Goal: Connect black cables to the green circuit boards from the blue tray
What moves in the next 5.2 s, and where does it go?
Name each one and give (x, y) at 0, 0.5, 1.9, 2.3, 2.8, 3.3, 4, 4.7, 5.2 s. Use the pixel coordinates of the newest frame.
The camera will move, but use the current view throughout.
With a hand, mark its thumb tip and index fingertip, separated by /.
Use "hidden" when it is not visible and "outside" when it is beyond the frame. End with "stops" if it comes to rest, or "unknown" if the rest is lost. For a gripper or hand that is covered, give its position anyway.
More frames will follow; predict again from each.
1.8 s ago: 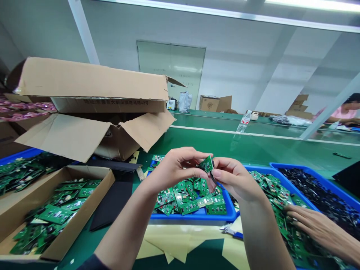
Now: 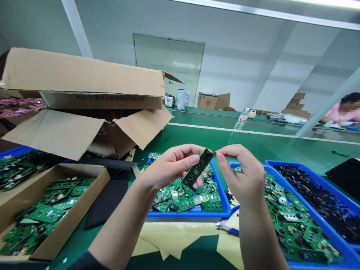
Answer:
green circuit board: (199, 168) (199, 165) (202, 164) (201, 160) (195, 151) (202, 159) (203, 159) (197, 170) (203, 161)
short black strip: (214, 154) (212, 151) (217, 159) (215, 164) (213, 164) (212, 164) (207, 158) stops
left hand: (203, 159)/(210, 157) (203, 164)/(209, 160) (202, 172)/(213, 157) (201, 169)/(210, 153) (198, 160)/(203, 144) (203, 169)/(213, 153) (206, 168)/(211, 156) (210, 165)/(210, 168) (211, 166)/(204, 176)
right hand: (220, 155)/(217, 160) (215, 160)/(216, 143) (216, 166)/(217, 160) (217, 168)/(216, 171) (216, 171)/(210, 171) (211, 168)/(212, 172) (210, 162)/(209, 166) stops

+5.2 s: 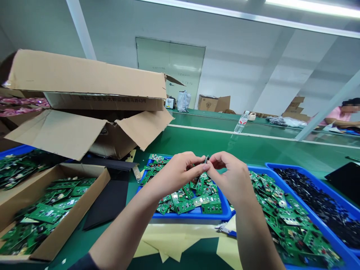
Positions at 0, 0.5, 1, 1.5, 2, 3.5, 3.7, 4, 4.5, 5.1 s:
green circuit board: (204, 163) (194, 166) (203, 172) (247, 168) hidden hidden hidden hidden hidden hidden
black foam sheet: (110, 163) (110, 163) (110, 163) (110, 163) hidden (109, 161) (112, 161) (163, 226) (181, 268) outside
left hand: (212, 168)/(205, 177) (202, 154)/(205, 171) (213, 161)/(214, 176) (206, 166)/(210, 161) (173, 178)/(189, 156) (133, 164)/(131, 160) (130, 162)/(133, 157) outside/(188, 245) (155, 242)/(156, 226) outside
right hand: (208, 164)/(209, 168) (217, 159)/(213, 154) (214, 157)/(208, 161) (249, 162)/(247, 163) (248, 170)/(250, 172) unknown

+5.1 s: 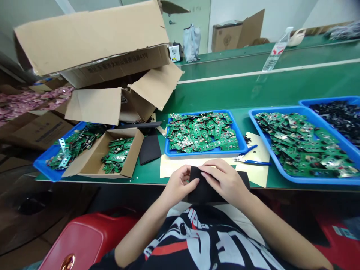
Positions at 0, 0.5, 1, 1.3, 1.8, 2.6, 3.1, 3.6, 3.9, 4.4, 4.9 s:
black foam sheet: (214, 187) (209, 191) (208, 192) (209, 194) (211, 194) (215, 196) (212, 194) (194, 177) (185, 170) (197, 163) (197, 163)
long black strip: hidden hidden hidden hidden hidden hidden hidden (225, 156) (310, 161) (291, 154) (251, 146)
left hand: (202, 182)/(197, 177) (194, 175)/(196, 182) (193, 177)/(196, 185) (193, 179)/(194, 187) (195, 178)/(194, 188) (196, 181)/(198, 188) (195, 176)/(198, 183) (170, 169)/(172, 168) (162, 164)/(164, 161) (163, 159)/(157, 146) (201, 152)/(200, 148)
right hand: (207, 173)/(199, 171) (199, 172)/(197, 174) (196, 172)/(197, 177) (196, 172)/(198, 178) (197, 171)/(200, 178) (194, 174)/(198, 178) (196, 169)/(197, 174) (251, 150)/(247, 153) (320, 157)/(313, 159) (290, 148)/(290, 152) (252, 146)/(250, 155)

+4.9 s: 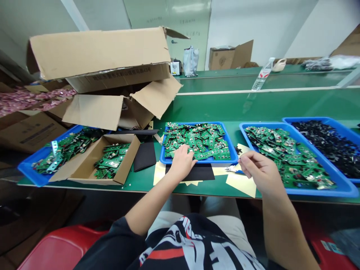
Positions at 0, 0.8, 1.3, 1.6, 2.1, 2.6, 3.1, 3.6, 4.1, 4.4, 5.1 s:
green circuit board: hidden (194, 130) (203, 106) (201, 110) (203, 115) (202, 116) (202, 117) (203, 116) stops
long black strip: (240, 156) (212, 107) (219, 102) (213, 103) (207, 106) (206, 106) (206, 107) (206, 107) (206, 106) (206, 106) (219, 130)
left hand: (195, 161)/(194, 157) (192, 123)/(195, 117) (202, 97)/(204, 91) (204, 102)/(213, 96) (204, 111)/(217, 102) (204, 109)/(216, 101) (204, 110)/(215, 102) (205, 109)/(216, 102) (205, 108)/(217, 104) (205, 107)/(217, 106) (208, 104)/(209, 115)
right hand: (240, 157)/(239, 165) (215, 112)/(210, 112) (221, 108)/(220, 88) (217, 110)/(212, 104) (212, 113)/(205, 101) (211, 114)/(203, 101) (211, 114)/(203, 102) (210, 114)/(203, 101) (211, 112)/(204, 100) (210, 113)/(204, 100) (215, 110)/(208, 106)

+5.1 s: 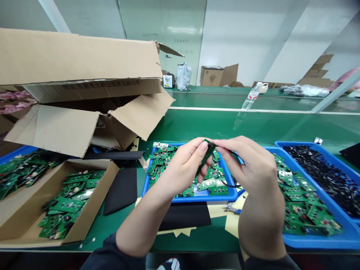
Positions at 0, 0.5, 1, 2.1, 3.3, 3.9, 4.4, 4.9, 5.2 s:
green circuit board: (206, 155) (211, 157) (206, 149) (215, 153) (205, 143) (208, 147) (211, 151) (217, 151) (213, 160)
long black strip: (229, 184) (231, 184) (220, 137) (223, 134) (220, 182) (250, 192) (253, 198) (247, 199) (236, 187)
left hand: (213, 143)/(213, 158) (217, 147)/(211, 167) (206, 147)/(220, 141) (217, 161)/(224, 143) (209, 150)/(219, 132) (212, 160)/(217, 134) (214, 166)/(221, 139) (218, 164)/(229, 137) (215, 159)/(226, 139)
right hand: (221, 150)/(212, 146) (224, 148)/(215, 144) (242, 157)/(240, 158) (227, 153)/(226, 156) (230, 159)/(223, 162) (215, 162)/(221, 175) (213, 158)/(221, 168) (223, 152)/(223, 160) (223, 156)/(222, 159)

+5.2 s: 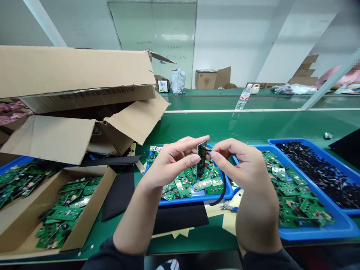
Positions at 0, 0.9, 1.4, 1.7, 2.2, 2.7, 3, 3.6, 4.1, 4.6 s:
green circuit board: (201, 160) (200, 155) (202, 149) (205, 150) (197, 146) (205, 154) (203, 150) (199, 148) (196, 147) (192, 146)
long black strip: (224, 184) (215, 180) (223, 185) (224, 181) (204, 150) (208, 139) (209, 141) (204, 139) (204, 125) (202, 145)
left hand: (202, 158)/(212, 139) (203, 151)/(208, 134) (204, 155)/(211, 135) (207, 158)/(215, 138) (199, 156)/(207, 137) (203, 165)/(214, 146) (204, 159)/(212, 147) (202, 156)/(206, 145) (199, 153)/(203, 139) (197, 152)/(200, 137)
right hand: (212, 155)/(211, 158) (212, 151)/(211, 156) (210, 151)/(212, 158) (213, 147)/(214, 152) (222, 145)/(222, 126) (211, 148)/(211, 155) (210, 145)/(208, 152) (207, 147)/(204, 151) (206, 148)/(205, 147) (207, 160)/(203, 161)

